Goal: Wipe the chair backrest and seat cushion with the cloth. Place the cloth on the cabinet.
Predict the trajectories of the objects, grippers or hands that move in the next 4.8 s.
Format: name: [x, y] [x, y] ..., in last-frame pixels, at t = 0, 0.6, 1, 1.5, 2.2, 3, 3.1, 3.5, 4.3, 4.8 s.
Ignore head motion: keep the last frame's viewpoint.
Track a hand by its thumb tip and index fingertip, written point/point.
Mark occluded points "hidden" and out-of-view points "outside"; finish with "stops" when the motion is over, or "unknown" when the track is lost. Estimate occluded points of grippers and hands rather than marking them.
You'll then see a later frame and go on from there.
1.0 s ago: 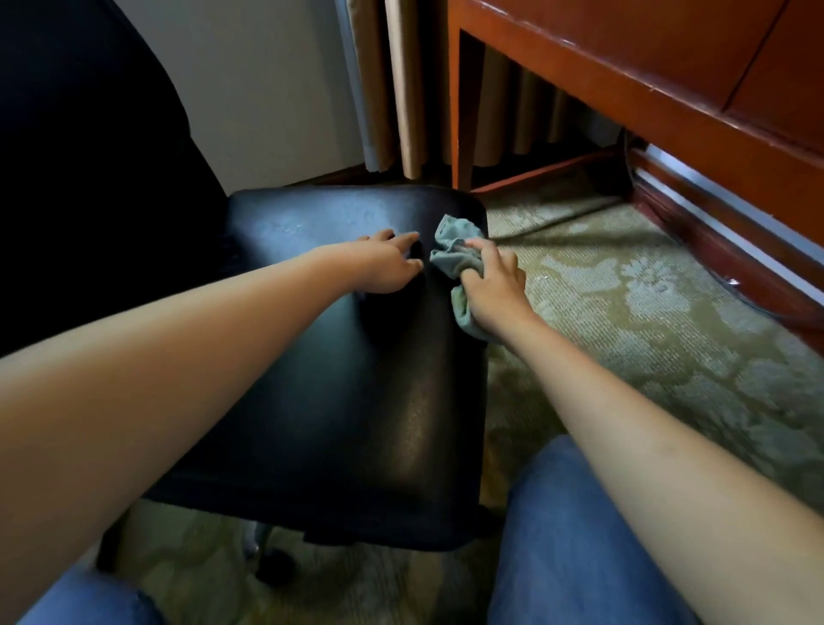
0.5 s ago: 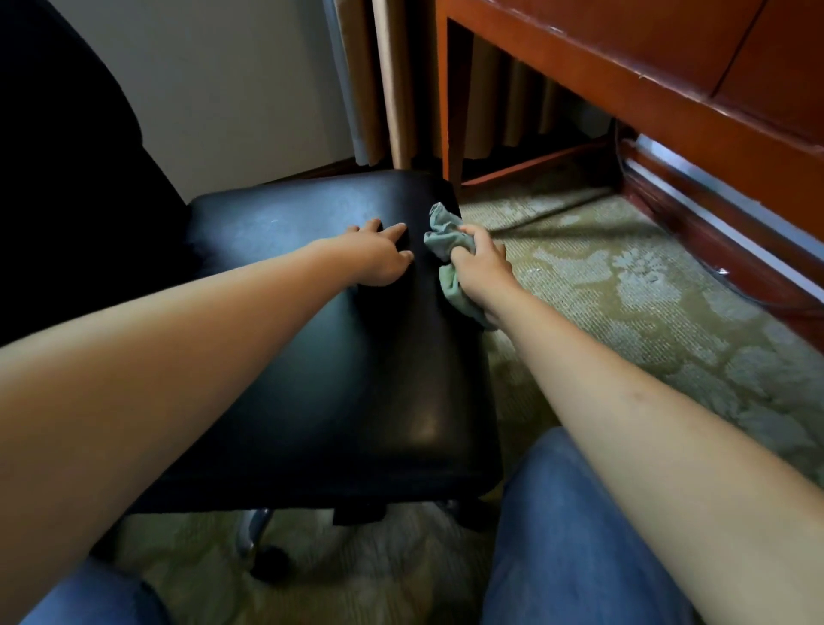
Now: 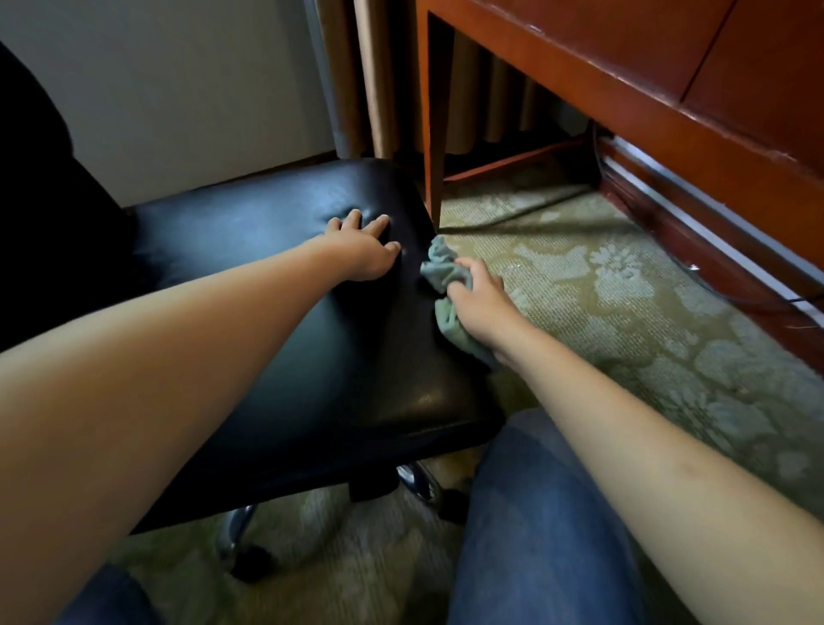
green cleaning cloth: [449, 291] [454, 307] [466, 407] [451, 305] [369, 218] hidden hidden hidden hidden hidden
black leather swivel chair: [290, 338] [287, 339] [289, 337] [287, 347] [205, 302] [205, 302] [205, 302] [205, 302] [205, 302] hidden
left hand: [395, 242]/[380, 214] [396, 245]/[381, 216] [404, 255]/[391, 222] [400, 259]/[381, 222] [340, 240]/[346, 222] unknown
right hand: [452, 280]/[455, 254] [459, 297]/[461, 271] [472, 405]/[475, 360] [452, 294]/[453, 274] [380, 232]/[369, 208] unknown

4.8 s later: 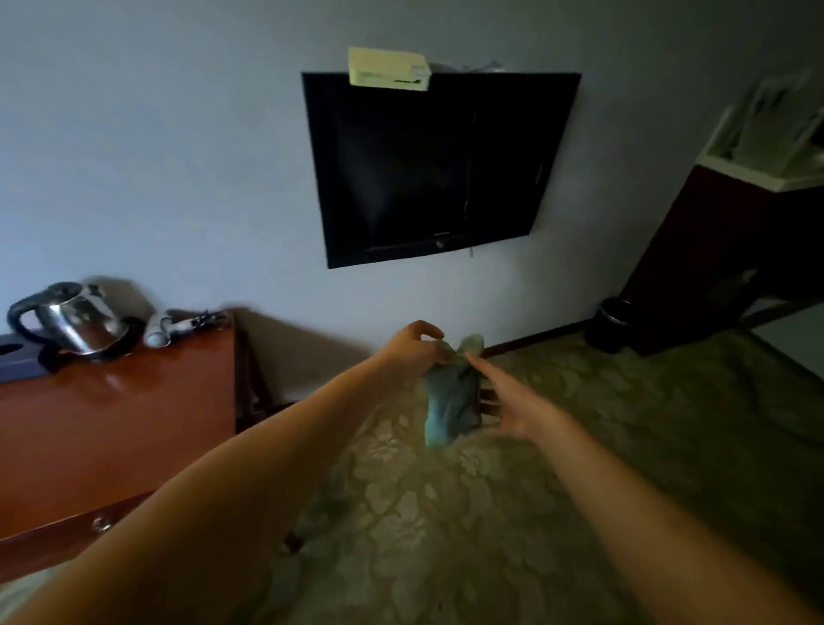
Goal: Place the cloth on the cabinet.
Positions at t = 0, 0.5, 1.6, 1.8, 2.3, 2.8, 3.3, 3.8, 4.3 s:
green cleaning cloth: [452, 393] [633, 345] [727, 267] [747, 254] [797, 208] [814, 171] [814, 147] [807, 149] [798, 159]
left hand: [450, 361]/[445, 344] [637, 298]/[638, 290] [721, 246]/[716, 248] [738, 235]/[727, 240] [799, 185]/[793, 186] [817, 152]/[815, 153] [822, 123]/[818, 118] [807, 158]/[804, 153] [808, 173]/[797, 170]
right hand: [462, 355]/[460, 375] [640, 359]/[651, 347] [762, 257]/[761, 253] [781, 246]/[780, 241] outside outside outside outside/[811, 151] [810, 172]/[793, 172]

